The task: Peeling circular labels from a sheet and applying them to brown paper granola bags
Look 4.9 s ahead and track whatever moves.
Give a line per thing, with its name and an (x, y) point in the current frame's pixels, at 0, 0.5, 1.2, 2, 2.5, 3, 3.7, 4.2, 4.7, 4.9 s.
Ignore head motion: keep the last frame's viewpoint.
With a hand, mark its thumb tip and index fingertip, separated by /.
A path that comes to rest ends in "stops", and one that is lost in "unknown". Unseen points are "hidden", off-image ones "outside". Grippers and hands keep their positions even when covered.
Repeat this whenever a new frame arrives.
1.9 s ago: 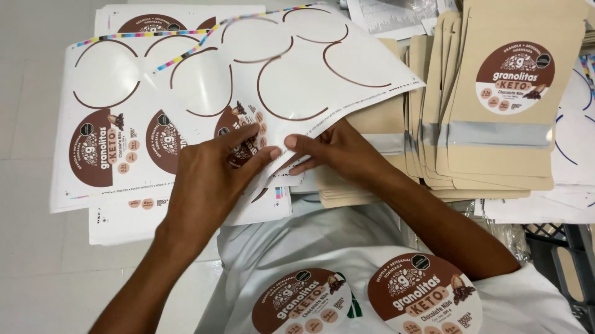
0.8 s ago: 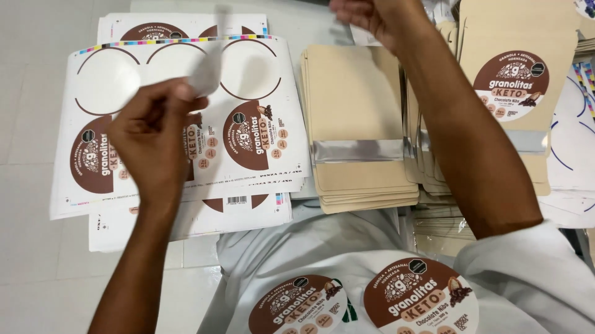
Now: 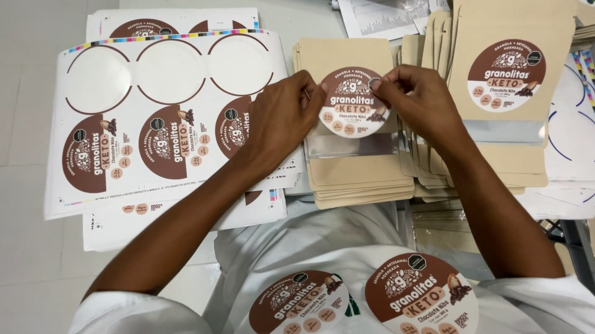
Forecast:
round granola label: (353, 102) (344, 97) (308, 67) (194, 88) (194, 88) (194, 88) hidden hidden hidden hidden
round granola label: (299, 306) (299, 306) (300, 304) (347, 105) (345, 99) (350, 96) (206, 103) stops
round granola label: (423, 297) (423, 297) (423, 297) (423, 297) (423, 297) (423, 297) (420, 301) (477, 237) (359, 102) (350, 102)
brown paper pouch: (351, 113) (351, 113) (314, 85) (196, 98) (196, 98) (196, 98) (196, 98) (196, 98) hidden hidden
brown paper pouch: hidden hidden (350, 114) (350, 114) (350, 114) (353, 107) (208, 113) stops
left hand: (323, 87)/(313, 104) (321, 82)/(302, 77) (246, 7)/(238, 8) (318, 88)/(313, 100) (326, 78)/(307, 76) (318, 51)/(309, 34) (340, 230)/(353, 237) (349, 261)/(353, 263) (327, 86)/(316, 99) (320, 83)/(309, 92)
right hand: (375, 84)/(376, 95) (361, 80)/(382, 77) (317, 266)/(334, 270) (378, 95)/(382, 106) (371, 87)/(385, 85) (354, 183)/(345, 159) (402, 269)/(419, 276) (488, 192)/(494, 192) (380, 76)/(381, 87) (365, 74)/(373, 82)

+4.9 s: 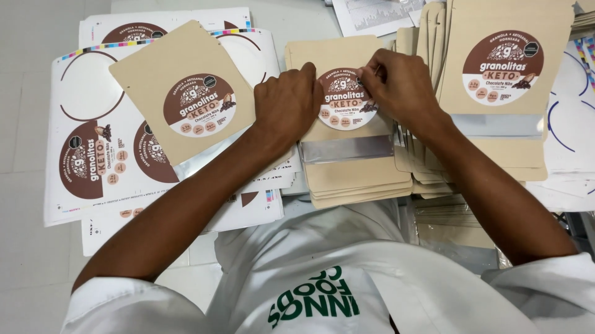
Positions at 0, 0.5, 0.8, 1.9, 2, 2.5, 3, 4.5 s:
white label backing sheet: (130, 125) (130, 125) (130, 125) (130, 125) (130, 125) (177, 112) (177, 117) (228, 103)
round granola label: (346, 98) (342, 99) (346, 94) (296, 24) (413, 7) (518, 72) stops
round granola label: (94, 160) (94, 160) (94, 160) (94, 160) (94, 160) (94, 160) (102, 164) (160, 142)
round granola label: (156, 152) (156, 152) (156, 152) (156, 152) (156, 152) (182, 144) (185, 150) (226, 132)
round granola label: (240, 131) (240, 131) (240, 131) (240, 131) (240, 131) (244, 124) (264, 124) (298, 54)
brown paper pouch: (344, 112) (344, 112) (349, 107) (306, 53) (418, 40) (513, 85) stops
left hand: (315, 80)/(305, 90) (310, 70)/(294, 50) (302, 33)/(297, 23) (173, 56)/(138, 32) (211, 60)/(177, 29) (252, 59)/(220, 16) unknown
right hand: (361, 69)/(369, 78) (325, 125)/(318, 90) (369, 121)/(397, 74) (363, 36)/(369, 7) (473, 21)/outside (533, 64)/(562, 29) (308, 142)/(295, 133) (341, 124)/(329, 114)

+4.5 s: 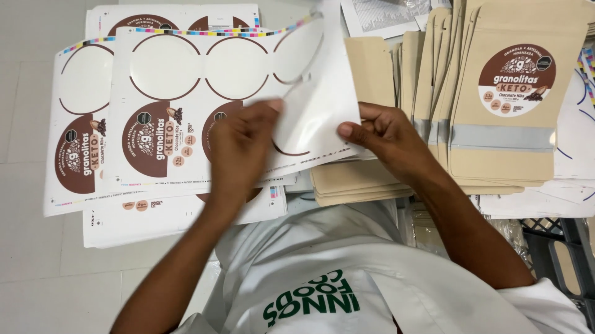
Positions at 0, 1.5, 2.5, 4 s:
white label backing sheet: (232, 102) (304, 90) (280, 94) hidden
round granola label: (162, 138) (230, 140) (252, 151) (235, 67)
round granola label: (228, 130) (293, 104) (297, 307) (297, 307)
round granola label: (302, 56) (423, 299) stops
left hand: (273, 106)/(285, 117) (290, 122)/(298, 119) (286, 164)/(273, 143) (198, 84)/(197, 71)
right hand: (342, 126)/(330, 116) (325, 140)/(317, 131) (292, 157)/(298, 165) outside

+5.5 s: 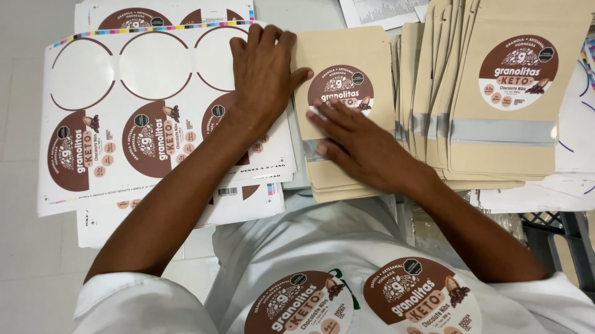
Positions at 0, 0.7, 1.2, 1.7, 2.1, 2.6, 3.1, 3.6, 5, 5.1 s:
round granola label: (340, 93) (178, 93) (181, 93) (181, 93) (181, 93) (181, 93) (181, 93) hidden hidden hidden
round granola label: (299, 306) (298, 308) (328, 284) (348, 110) (345, 92) (343, 91) (256, 64) (185, 99) stops
round granola label: (422, 299) (422, 299) (422, 299) (422, 299) (422, 299) (422, 299) (422, 299) (428, 300) (341, 87) (341, 87)
brown paper pouch: (346, 109) (190, 110) stops
brown paper pouch: hidden (345, 105) (345, 105) (345, 105) (345, 105) (345, 105) (262, 87) (189, 114) stops
left hand: (309, 72)/(290, 42) (92, 22)/(50, 5) (264, 204)/(318, 243) (320, 96)/(311, 107) (322, 72)/(307, 80) (310, 62)/(293, 45) outside (351, 253)/(390, 249) (310, 57)/(291, 42) (310, 58)/(291, 28)
right hand: (319, 147)/(308, 111) (318, 286)/(324, 287) (340, 235)/(342, 236) (382, 101)/(391, 110) (372, 77)/(381, 91) (321, 123)/(321, 81) (398, 236)/(405, 250) (430, 269)/(438, 267) (320, 123)/(311, 82) (324, 149)/(312, 113)

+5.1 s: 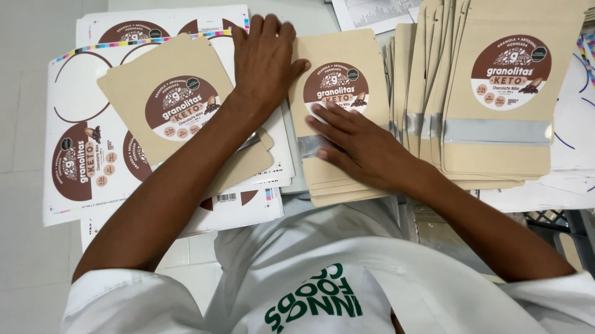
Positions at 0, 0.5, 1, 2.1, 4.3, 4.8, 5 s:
white label backing sheet: (116, 125) (116, 125) (116, 125) (116, 125) (175, 110) (176, 100) (190, 100)
round granola label: (336, 91) (280, 46) (190, 107) (512, 68) hidden hidden hidden
round granola label: (86, 161) (86, 161) (86, 161) (86, 161) (86, 161) (84, 159) (107, 154)
round granola label: (139, 156) (139, 156) (139, 156) (139, 156) (139, 156) (179, 129) (195, 129)
round granola label: hidden hidden hidden (247, 124) (247, 124) (235, 108) (254, 105)
brown paper pouch: (342, 107) (285, 69) (198, 124) (530, 85) hidden hidden hidden
stack of labeled brown pouches: (480, 100) (480, 100) (480, 100) (512, 142) hidden hidden hidden
left hand: (307, 64)/(286, 35) outside (112, 85)/(100, 86) (518, 78)/(450, 25) (246, 62)/(230, 28) (224, 23)/(208, 1) unknown
right hand: (320, 153)/(308, 117) (331, 46)/(330, 48) (225, 97)/(226, 91) (536, 83)/(539, 68) (584, 18)/(584, 8) (327, 83)/(325, 67) (296, 98)/(305, 67)

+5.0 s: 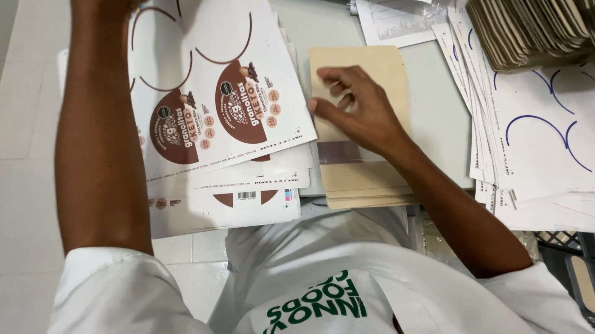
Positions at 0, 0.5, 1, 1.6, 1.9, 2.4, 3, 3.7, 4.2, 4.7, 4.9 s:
white label backing sheet: (207, 100) (270, 101) (311, 87) (330, 79) (356, 79) (368, 80) (361, 84) (393, 67) outside hidden hidden
round granola label: (122, 147) (192, 136) (196, 143) (249, 120) (257, 128) (264, 130) (285, 133) (315, 88) (199, 31) (353, 99) (367, 112)
round granola label: (210, 128) (271, 128) (290, 129) (326, 102) (334, 99) (343, 103) (342, 295) (329, 296) stops
round granola label: (269, 109) (334, 105) (314, 63) (448, 296) stops
right hand: (311, 105)/(322, 76) (374, 119)/(355, 102) (404, 121)/(389, 113) (362, 130)/(366, 115) (360, 128)/(355, 114) (370, 131)/(361, 121) (404, 117)/(400, 120) (337, 129)/(335, 143) outside (376, 87)/(379, 95) (392, 98)/(396, 107)

